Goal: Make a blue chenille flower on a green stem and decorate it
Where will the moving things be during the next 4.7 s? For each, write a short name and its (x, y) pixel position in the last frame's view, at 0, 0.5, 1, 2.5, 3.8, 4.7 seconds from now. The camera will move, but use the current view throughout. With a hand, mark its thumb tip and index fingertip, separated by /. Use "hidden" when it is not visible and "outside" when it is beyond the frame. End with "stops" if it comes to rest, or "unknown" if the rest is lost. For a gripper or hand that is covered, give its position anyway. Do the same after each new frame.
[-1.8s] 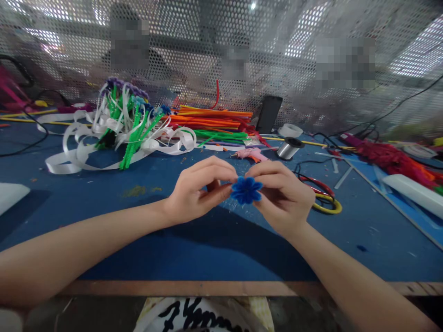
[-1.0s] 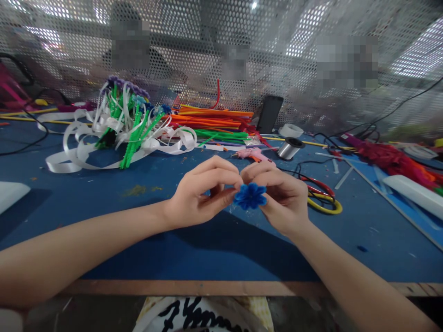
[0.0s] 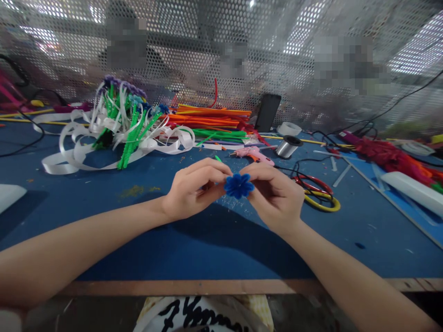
blue chenille flower on green stem: (239, 185) (240, 185) (243, 185) (240, 178) (223, 175) (225, 176)
pink hot glue gun: (252, 153) (252, 153) (252, 153) (252, 153) (250, 152) (255, 136)
left hand: (230, 186)/(226, 188) (226, 187)/(233, 184) (233, 186)/(237, 184) (232, 182)/(227, 185) (213, 177)/(221, 171) (211, 178)/(223, 172)
right hand: (242, 187)/(240, 181) (241, 188)/(240, 182) (246, 186)/(242, 183) (249, 184)/(249, 197) (251, 158)/(261, 164) (263, 145)/(265, 141)

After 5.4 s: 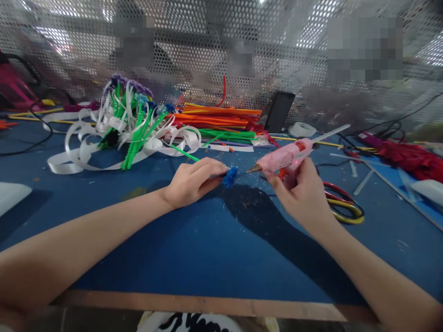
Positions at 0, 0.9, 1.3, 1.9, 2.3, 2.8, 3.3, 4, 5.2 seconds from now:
blue chenille flower on green stem: (230, 177) (228, 179) (228, 179) (227, 179) (229, 177) (223, 170) (216, 157) (217, 159) (238, 186)
pink hot glue gun: (286, 158) (268, 163) (267, 163) (269, 162) (288, 163) (269, 157) (258, 168) stops
left hand: (221, 179)/(225, 174) (222, 183)/(219, 183) (221, 183)/(218, 183) (222, 183)/(219, 183) (222, 181)/(219, 181) (216, 172)/(214, 174) (209, 161)/(206, 162) (211, 161)/(207, 163) (231, 187)/(237, 179)
right hand: (267, 172)/(279, 164) (263, 177)/(280, 183) (266, 177)/(280, 183) (269, 176)/(281, 183) (278, 175)/(289, 178) (269, 171)/(275, 166) (252, 163)/(253, 160) (209, 169)/(215, 170) (251, 189)/(249, 192)

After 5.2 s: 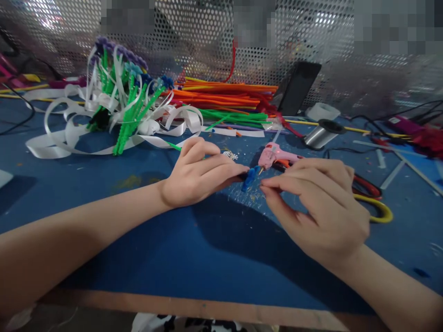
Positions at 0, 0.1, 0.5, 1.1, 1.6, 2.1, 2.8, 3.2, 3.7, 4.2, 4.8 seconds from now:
blue chenille flower on green stem: (249, 178) (249, 178) (250, 179) (249, 179) (248, 173) (248, 175) (249, 176) (248, 176) (248, 179) (245, 184) (246, 199)
small white pearl bead: (261, 185) (259, 184) (256, 183) (254, 183) (253, 178) (253, 178) hidden hidden hidden hidden (248, 203)
left hand: (240, 179)/(248, 170) (240, 179)/(247, 169) (240, 180)/(246, 171) (239, 179)/(246, 171) (240, 176)/(241, 169) (238, 177)/(238, 171) (238, 178)/(234, 173) (239, 179)/(236, 175) (238, 181)/(237, 176) (236, 179)/(245, 175) (237, 189)/(251, 187)
right hand: (266, 182)/(264, 187) (264, 182)/(263, 187) (261, 181)/(259, 186) (260, 182)/(261, 185) (263, 189)/(254, 188) (264, 189)/(253, 186) (264, 189)/(251, 187) (264, 189)/(252, 189) (266, 190)/(253, 188) (286, 164)/(287, 153) (282, 160)/(283, 153)

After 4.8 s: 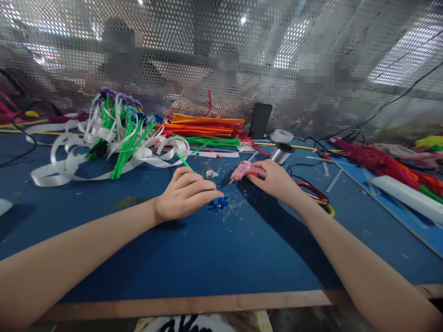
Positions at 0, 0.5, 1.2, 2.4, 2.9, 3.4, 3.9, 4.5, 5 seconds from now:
right hand: (250, 174)/(251, 169) (250, 165)/(253, 160) (253, 167)/(257, 166) (236, 159)/(225, 163) (232, 156)/(225, 163) (225, 163)/(227, 163) (229, 154)/(229, 155) unknown

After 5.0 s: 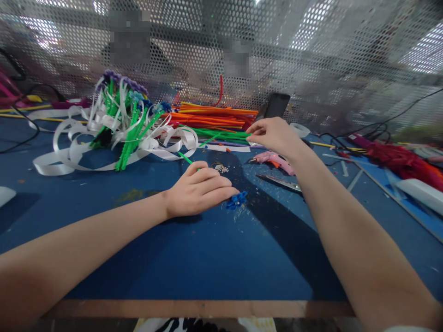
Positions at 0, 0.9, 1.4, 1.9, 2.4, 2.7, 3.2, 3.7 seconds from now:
right hand: (248, 140)/(245, 137) (242, 157)/(233, 152) (239, 157)/(239, 157) (240, 154)/(241, 155) (241, 155)/(242, 156) (241, 155)/(242, 156) (241, 158)/(243, 158) (254, 142)/(255, 141)

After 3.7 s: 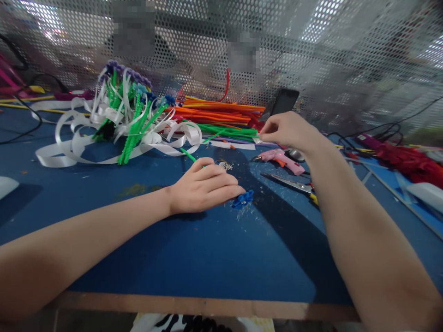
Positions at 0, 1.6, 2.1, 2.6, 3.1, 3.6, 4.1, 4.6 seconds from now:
blue chenille flower on green stem: (242, 199) (243, 201) (246, 202) (245, 230) (245, 208) (369, 221) (283, 145) (265, 151)
left hand: (232, 191)/(242, 191) (235, 194)/(243, 194) (234, 194)/(244, 194) (236, 219)/(242, 222) (236, 197)/(245, 202) (259, 232)/(282, 219) (258, 186)/(251, 196) (245, 211)/(229, 205)

